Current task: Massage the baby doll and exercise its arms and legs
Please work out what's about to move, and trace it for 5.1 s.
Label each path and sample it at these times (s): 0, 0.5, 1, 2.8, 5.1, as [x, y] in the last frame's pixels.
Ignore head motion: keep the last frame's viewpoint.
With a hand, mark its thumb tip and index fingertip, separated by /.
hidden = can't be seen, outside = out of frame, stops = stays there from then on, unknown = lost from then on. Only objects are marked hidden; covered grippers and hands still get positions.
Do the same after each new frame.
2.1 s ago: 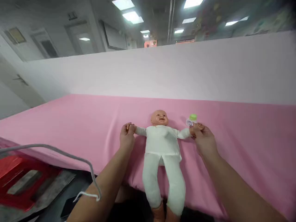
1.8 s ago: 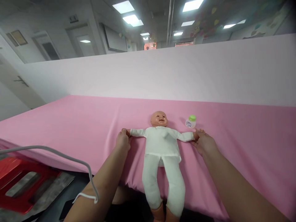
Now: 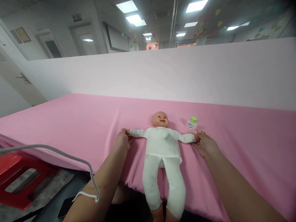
left hand: [126, 128]/[127, 130] [141, 131]/[141, 128] [157, 145]/[162, 138] [127, 131]/[125, 128] outside/[135, 203]
right hand: [196, 131]/[198, 132] [181, 135]/[181, 129] [169, 148]/[159, 142] [198, 134]/[200, 133] unknown

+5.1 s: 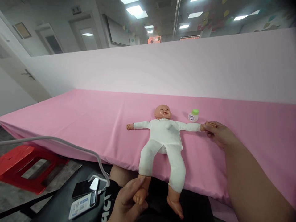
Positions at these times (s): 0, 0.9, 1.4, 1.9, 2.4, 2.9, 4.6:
left hand: [145, 205]/[141, 180] [156, 171]/[160, 157] [156, 158]/[161, 145] [139, 196]/[144, 176] [138, 193]/[144, 175] [144, 172]/[147, 158] [146, 188]/[150, 173]

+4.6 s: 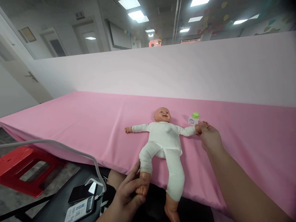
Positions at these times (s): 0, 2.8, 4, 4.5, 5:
left hand: [144, 198]/[147, 181] [142, 191]/[146, 173] [135, 188]/[141, 171] [139, 201]/[145, 185] [141, 180]/[147, 165]
right hand: [199, 123]/[197, 127] [194, 124]/[192, 124] [198, 125]/[198, 127] [198, 129]/[199, 129] [173, 134]/[172, 128]

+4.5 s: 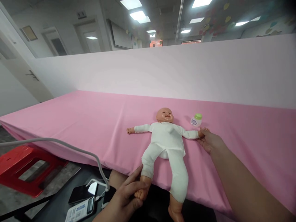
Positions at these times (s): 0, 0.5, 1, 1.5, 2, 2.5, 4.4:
left hand: [142, 202]/[149, 186] [145, 181]/[150, 166] [158, 167]/[164, 156] [144, 193]/[148, 176] [143, 198]/[147, 182] [151, 180]/[155, 165] [148, 190]/[153, 173]
right hand: [201, 129]/[201, 129] [176, 134]/[175, 128] [173, 138]/[167, 133] [198, 123]/[198, 125] [204, 127]/[205, 128] [177, 134]/[175, 128] [192, 125]/[192, 122]

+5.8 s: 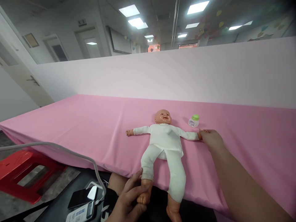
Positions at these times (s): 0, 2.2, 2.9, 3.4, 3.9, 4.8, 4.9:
left hand: [144, 206]/[147, 187] [133, 130]/[129, 126] [131, 127]/[129, 126] [130, 127]/[129, 126] [131, 123]/[131, 124] [156, 130]/[157, 123] [151, 127]/[152, 121]
right hand: [199, 132]/[202, 135] [176, 205]/[179, 191] [186, 212]/[184, 191] [176, 211]/[177, 195] [188, 202]/[192, 183] [178, 178]/[178, 156] [181, 187]/[180, 163]

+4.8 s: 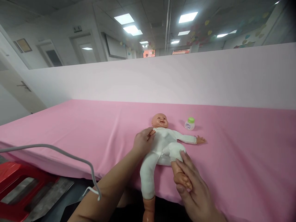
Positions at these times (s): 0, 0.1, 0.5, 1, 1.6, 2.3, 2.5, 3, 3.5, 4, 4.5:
left hand: [153, 135]/[154, 128] [149, 132]/[149, 126] [134, 127]/[135, 125] [137, 128]/[136, 124] [158, 140]/[159, 134] [133, 126]/[134, 127] [129, 126]/[131, 129] [140, 121]/[139, 119] [164, 137]/[166, 131] [154, 129]/[154, 123] [130, 125]/[132, 128]
right hand: [178, 186]/[177, 162] [182, 195]/[179, 169] outside/[176, 196] [186, 220]/[180, 190] [175, 174]/[172, 156] [186, 197]/[180, 174] [186, 213]/[180, 187] [185, 213]/[179, 187] [177, 174]/[173, 157] [182, 185]/[177, 165] [181, 216]/[175, 192]

